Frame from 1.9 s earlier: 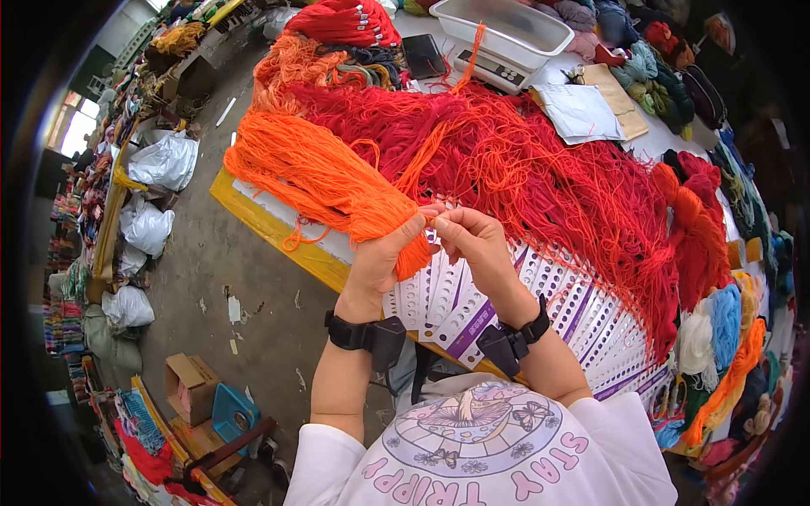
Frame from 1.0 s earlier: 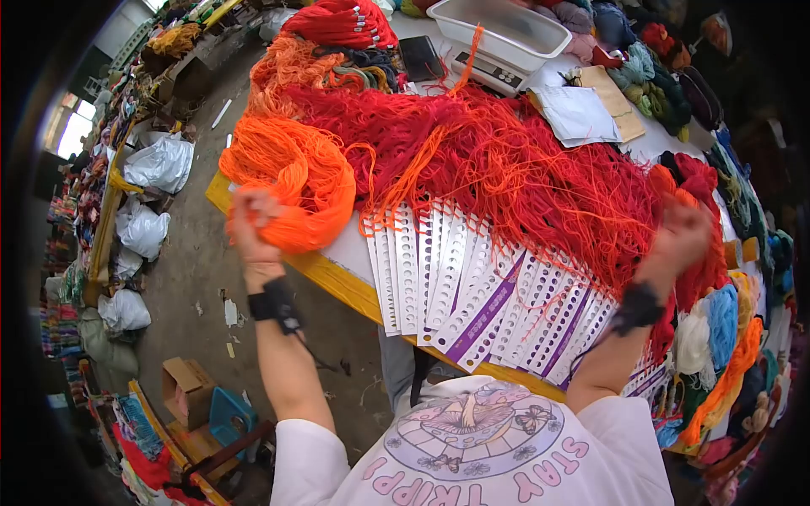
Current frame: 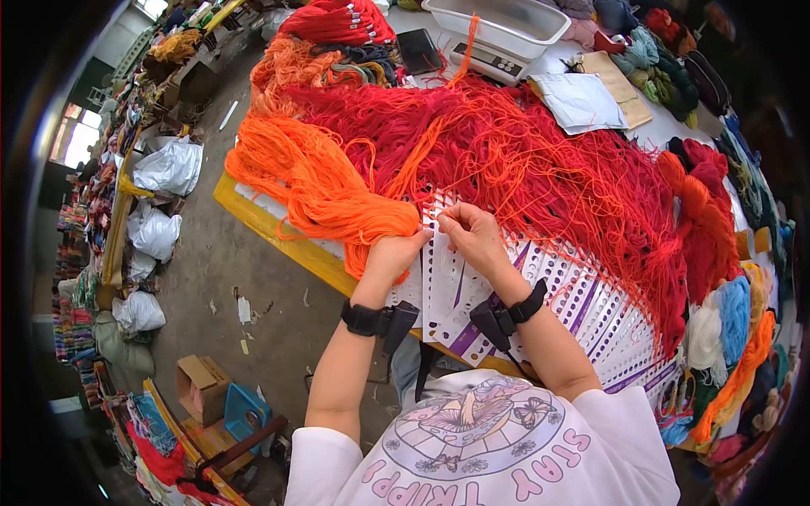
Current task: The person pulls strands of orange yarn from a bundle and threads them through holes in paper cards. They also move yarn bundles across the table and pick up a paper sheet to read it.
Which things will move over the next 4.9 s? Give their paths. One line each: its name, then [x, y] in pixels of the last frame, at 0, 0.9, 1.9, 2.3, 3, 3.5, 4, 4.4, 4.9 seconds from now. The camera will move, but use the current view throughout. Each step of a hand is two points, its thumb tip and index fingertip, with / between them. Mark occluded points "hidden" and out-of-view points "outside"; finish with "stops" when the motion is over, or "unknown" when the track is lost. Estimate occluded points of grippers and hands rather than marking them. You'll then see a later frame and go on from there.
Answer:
bright orange yarn bundle: [323, 190] [312, 183] [330, 182] [327, 185] [325, 180] [339, 183] [331, 186] stops
left hand: [423, 225]/[421, 230] [376, 203]/[386, 205] [417, 197]/[445, 198] [413, 202]/[437, 203] [386, 199]/[401, 198] [443, 208]/[450, 208] [440, 205]/[432, 212] [438, 206]/[426, 212] [439, 211]/[440, 217]
right hand: [442, 219]/[444, 222] [436, 227]/[442, 225] [431, 219]/[425, 219] [441, 215]/[433, 220] [500, 202]/[496, 197] [485, 202]/[473, 197] [458, 209]/[460, 210] [457, 210]/[458, 214] [449, 220]/[454, 213]

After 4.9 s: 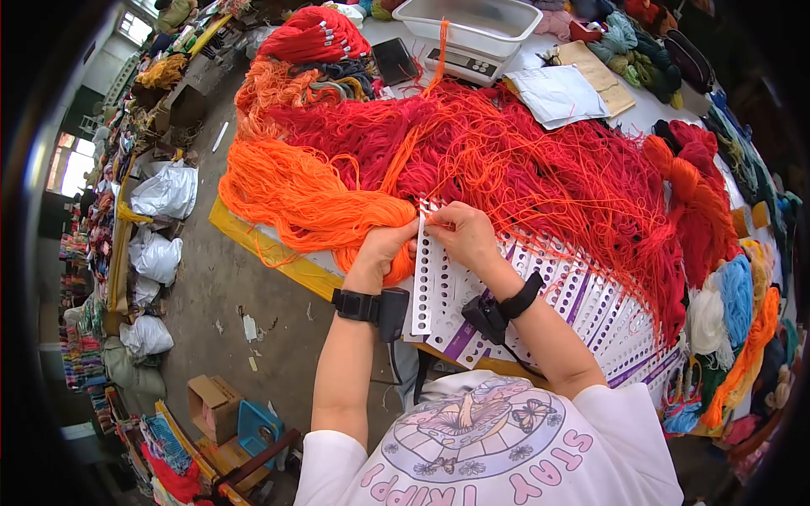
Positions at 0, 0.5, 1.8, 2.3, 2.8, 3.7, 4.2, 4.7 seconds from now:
left hand: [421, 219]/[423, 225] [385, 209]/[393, 213] [398, 221]/[412, 228] [411, 223]/[419, 227] [367, 214]/[389, 209] [403, 218]/[411, 217] [420, 224]/[419, 225] [413, 224]/[417, 228]
right hand: [432, 227]/[436, 219] [433, 224]/[442, 223] [436, 217]/[435, 218] [430, 232]/[434, 224] [490, 200]/[493, 190] [469, 194]/[459, 201] [435, 225]/[437, 223] [439, 226]/[443, 223]

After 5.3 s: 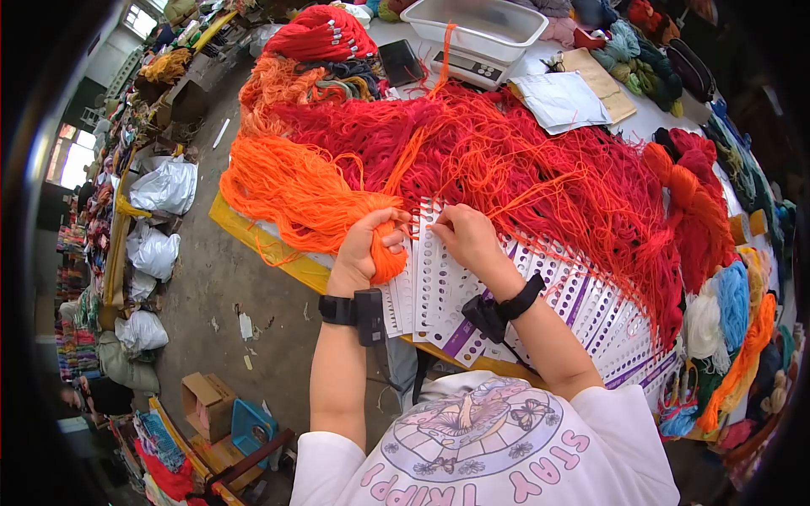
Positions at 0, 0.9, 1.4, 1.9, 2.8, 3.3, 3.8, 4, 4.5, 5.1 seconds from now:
bright orange yarn bundle: [310, 200] [290, 199] [287, 202] [264, 195] [305, 194] [306, 196] [281, 204] [317, 198] [320, 202] [325, 199]
left hand: [396, 213]/[406, 217] [276, 198]/[283, 194] [245, 198]/[251, 197] [190, 172]/[195, 167] [394, 190]/[425, 185] [396, 197]/[422, 195] [247, 206]/[260, 203] [407, 204]/[418, 209] [417, 221]/[414, 217] [430, 221]/[433, 224]
right hand: [436, 226]/[444, 223] [431, 256]/[433, 219] [434, 260]/[436, 224] [436, 259]/[438, 222] [419, 207]/[415, 209] [420, 213]/[418, 213] [713, 218]/[708, 221] [495, 191]/[488, 188] [446, 223]/[448, 221] [445, 224]/[447, 223]

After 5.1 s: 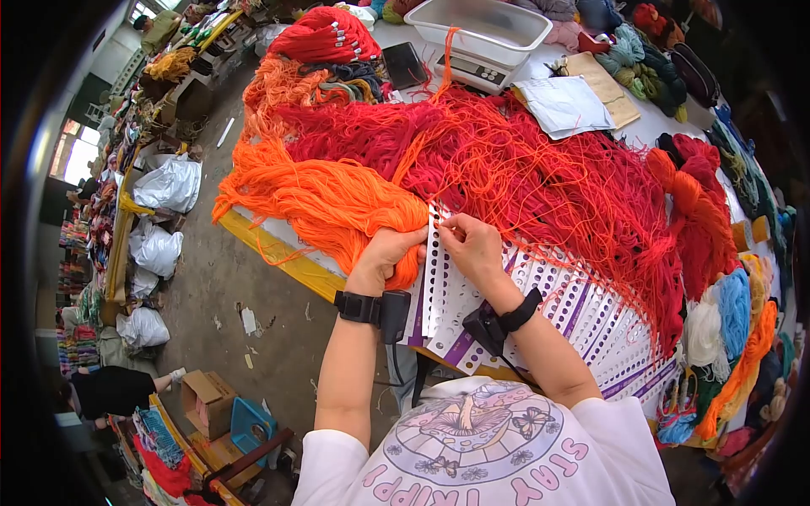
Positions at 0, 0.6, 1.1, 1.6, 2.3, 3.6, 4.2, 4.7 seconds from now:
bright orange yarn bundle: [327, 202] [321, 203] [315, 199] [311, 197] [311, 194] [293, 204] [269, 211] [301, 209]
left hand: [431, 225]/[434, 228] [406, 218]/[413, 220] [390, 204]/[389, 204] [374, 195]/[381, 190] [360, 199]/[356, 193] [346, 187]/[367, 182] [194, 205]/[206, 185] [268, 188]/[291, 170]
right hand: [446, 229]/[448, 227] [443, 232]/[449, 231] [441, 233]/[454, 215] [445, 239]/[449, 211] [450, 239]/[450, 212] [384, 195]/[386, 188] [790, 214]/[788, 216] [622, 225]/[624, 219]

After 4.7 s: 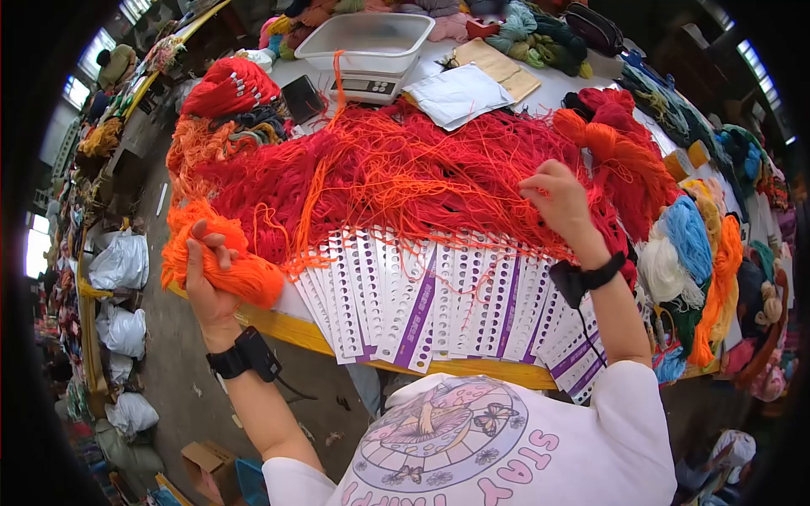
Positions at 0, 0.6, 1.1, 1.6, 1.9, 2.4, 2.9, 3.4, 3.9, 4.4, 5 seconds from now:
bright orange yarn bundle: [221, 257] [231, 247] [253, 244] [258, 248] [251, 245] [217, 231] [244, 259] [248, 258] [243, 253] [232, 242] [262, 234]
left hand: [191, 244]/[206, 225] [283, 227]/[288, 217] [355, 229]/[346, 221] [358, 225]/[345, 223] [346, 218]/[346, 217] [215, 181]/[224, 175] [328, 252]/[331, 251] [345, 246]/[344, 243] [318, 238]/[324, 237] [221, 219]/[226, 223] [318, 211]/[341, 202]
right hand: [531, 190]/[531, 183] [522, 182]/[520, 179] [508, 179]/[510, 176] [763, 157]/[760, 146] [741, 144]/[736, 141] [373, 236]/[371, 233] [361, 240]/[361, 234] [358, 236]/[359, 229] [359, 237]/[362, 228] [364, 229]/[370, 218] [354, 223]/[351, 219]

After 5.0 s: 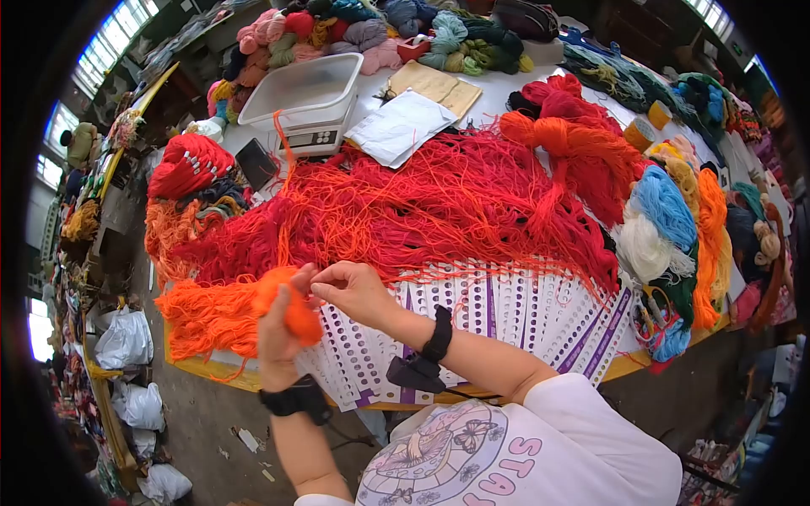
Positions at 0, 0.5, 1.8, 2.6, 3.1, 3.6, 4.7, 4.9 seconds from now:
bright orange yarn bundle: [238, 316] [239, 321] [224, 325] [244, 325] [244, 323] [239, 324] [269, 308] [269, 306]
left hand: [281, 285]/[302, 270] [301, 284]/[322, 270] [246, 311]/[257, 294] [331, 299]/[335, 299] [328, 296]/[331, 296] [310, 295]/[315, 294] [317, 285]/[338, 275] [319, 288]/[334, 281]
right hand: [317, 288]/[314, 284] [329, 286]/[328, 288] [384, 236]/[376, 238] [338, 299]/[339, 293] [346, 292]/[349, 288] [345, 296]/[348, 291] [341, 299]/[342, 300] [347, 298]/[347, 305]

